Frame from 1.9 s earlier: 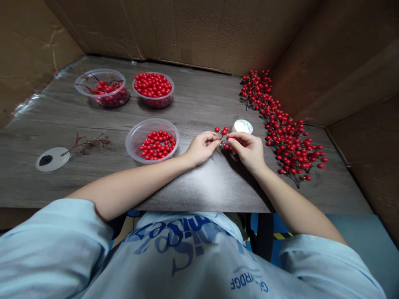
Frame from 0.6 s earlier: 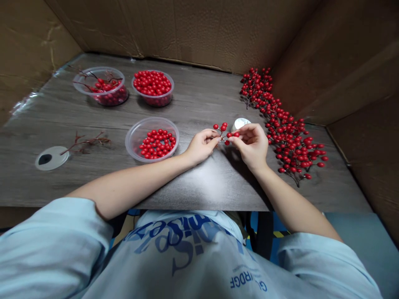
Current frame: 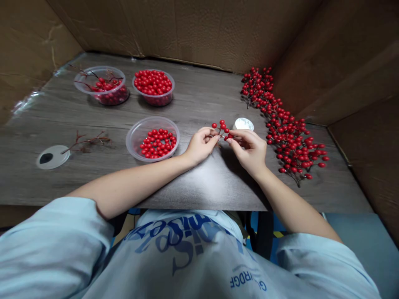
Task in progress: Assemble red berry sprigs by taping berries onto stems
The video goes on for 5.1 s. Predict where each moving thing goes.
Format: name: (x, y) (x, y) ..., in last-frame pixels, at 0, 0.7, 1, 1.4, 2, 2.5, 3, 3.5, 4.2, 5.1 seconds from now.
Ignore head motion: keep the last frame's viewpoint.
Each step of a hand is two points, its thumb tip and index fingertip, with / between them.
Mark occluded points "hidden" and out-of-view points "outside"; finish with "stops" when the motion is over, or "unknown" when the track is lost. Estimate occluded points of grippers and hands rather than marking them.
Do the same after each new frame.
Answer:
red berry sprig: (222, 133) (221, 134) (221, 134) (221, 134) (222, 134) (229, 139) (243, 131) (257, 126) (254, 124) (252, 125)
left hand: (219, 136)/(219, 137) (217, 137)/(218, 139) (217, 138)/(218, 140) (218, 138)/(219, 140) (218, 138)/(219, 138) (224, 144)/(227, 145) (225, 133)/(228, 133) (237, 128)/(237, 128) (248, 116)/(248, 118) (247, 119)/(246, 120)
right hand: (228, 139)/(228, 134) (226, 142)/(223, 140) (225, 142)/(222, 140) (224, 142)/(222, 141) (226, 141)/(226, 139) (237, 135)/(236, 131) (256, 125)/(258, 129) (267, 119)/(270, 125) (261, 123)/(264, 127) (260, 123)/(263, 128)

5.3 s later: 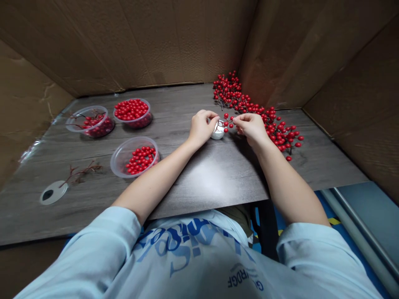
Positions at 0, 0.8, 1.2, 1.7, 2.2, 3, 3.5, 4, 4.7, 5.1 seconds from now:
red berry sprig: (224, 123) (223, 122) (224, 120) (227, 115) (220, 121) (214, 124) stops
left hand: (217, 118)/(218, 119) (211, 118)/(213, 119) (209, 117)/(211, 117) (214, 123)/(215, 116) (211, 130)/(213, 129) unknown
right hand: (231, 119)/(234, 123) (231, 120)/(233, 122) (233, 117)/(235, 120) (235, 118)/(237, 118) (227, 123)/(230, 124) (166, 130)/(167, 133) (136, 156)/(137, 158) (136, 164)/(137, 165) (139, 164)/(140, 167) (141, 159)/(137, 163)

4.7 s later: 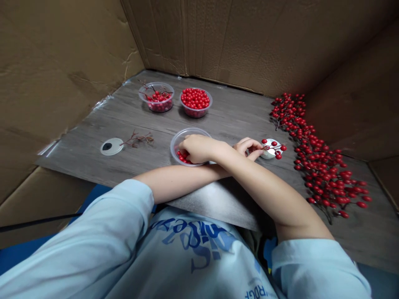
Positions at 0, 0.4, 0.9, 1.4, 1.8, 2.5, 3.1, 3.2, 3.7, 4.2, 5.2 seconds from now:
red berry sprig: (271, 149) (272, 149) (272, 148) (253, 153) (268, 158) (267, 161) (266, 163) (265, 163) (263, 162) stops
handful of loose red berries: hidden hidden (184, 147) (253, 136) (297, 143) (279, 154) (276, 155) (276, 154) (273, 154) stops
right hand: (188, 155)/(185, 156) (192, 151)/(185, 152) (188, 146)/(182, 148) (246, 143)/(247, 138) (290, 145)/(291, 143) (274, 156)/(275, 153) (271, 157)/(272, 154) (271, 156)/(272, 154) (268, 156)/(269, 154) stops

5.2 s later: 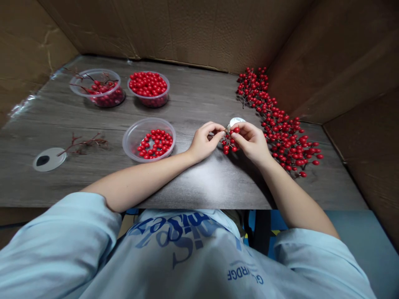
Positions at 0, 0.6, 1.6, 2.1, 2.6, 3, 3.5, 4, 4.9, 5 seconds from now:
red berry sprig: (228, 141) (230, 141) (232, 149) stops
handful of loose red berries: (235, 130) (240, 129) (245, 126) (242, 128) (238, 133) (238, 134) (237, 137) (236, 138) hidden hidden
left hand: (223, 132)/(224, 134) (222, 131)/(223, 132) (229, 138)/(229, 141) (228, 137)/(228, 140) (229, 138)/(227, 141) stops
right hand: (231, 134)/(232, 131) (234, 132)/(235, 128) (238, 127)/(239, 123) (239, 131)/(235, 124) (239, 135)/(229, 131) (239, 136)/(229, 133) (240, 138)/(229, 136) (240, 139)/(228, 138) (241, 134)/(233, 129) (244, 130)/(239, 126)

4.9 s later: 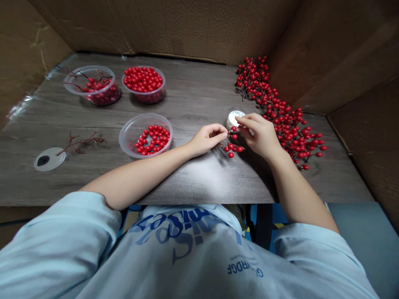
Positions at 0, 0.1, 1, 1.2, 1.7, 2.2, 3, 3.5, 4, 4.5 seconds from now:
red berry sprig: (232, 144) (232, 143) (230, 142) (230, 142) (230, 142) (230, 142) (229, 142) (232, 139) (236, 129) (245, 126)
left hand: (229, 134)/(227, 137) (228, 134)/(227, 137) (226, 133)/(226, 137) (226, 133)/(226, 137) (225, 133)/(226, 136) (225, 133)/(225, 136) (225, 133)/(225, 137) (228, 133)/(226, 136) (231, 125)/(224, 125) (236, 123)/(231, 117)
right hand: (240, 128)/(232, 122) (244, 123)/(238, 119) (232, 134)/(226, 133) (231, 134)/(226, 135) (231, 134)/(226, 133) (233, 134)/(227, 132) (232, 134)/(225, 134) (237, 136)/(234, 122) (253, 130)/(248, 129) (259, 128)/(257, 130)

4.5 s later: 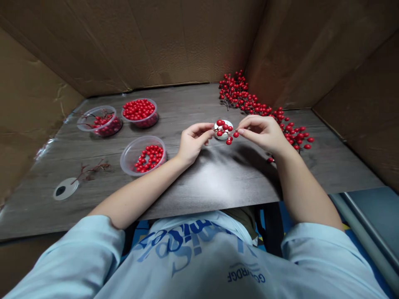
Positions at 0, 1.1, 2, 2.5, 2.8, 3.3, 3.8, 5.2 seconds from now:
red berry sprig: (225, 132) (237, 123) (236, 126) (237, 126) (237, 126) (236, 126) (238, 124) hidden
left hand: (216, 131)/(213, 127) (224, 119)/(224, 119) (224, 125)/(224, 126) (224, 123)/(224, 125) (223, 124)/(224, 126) (223, 124)/(224, 126) (224, 120)/(224, 121) unknown
right hand: (236, 132)/(237, 133) (245, 122)/(245, 124) (245, 124)/(244, 127) (245, 123)/(245, 126) (245, 123)/(244, 126) (245, 124)/(244, 127) (246, 122)/(247, 125) (171, 131)/(173, 133)

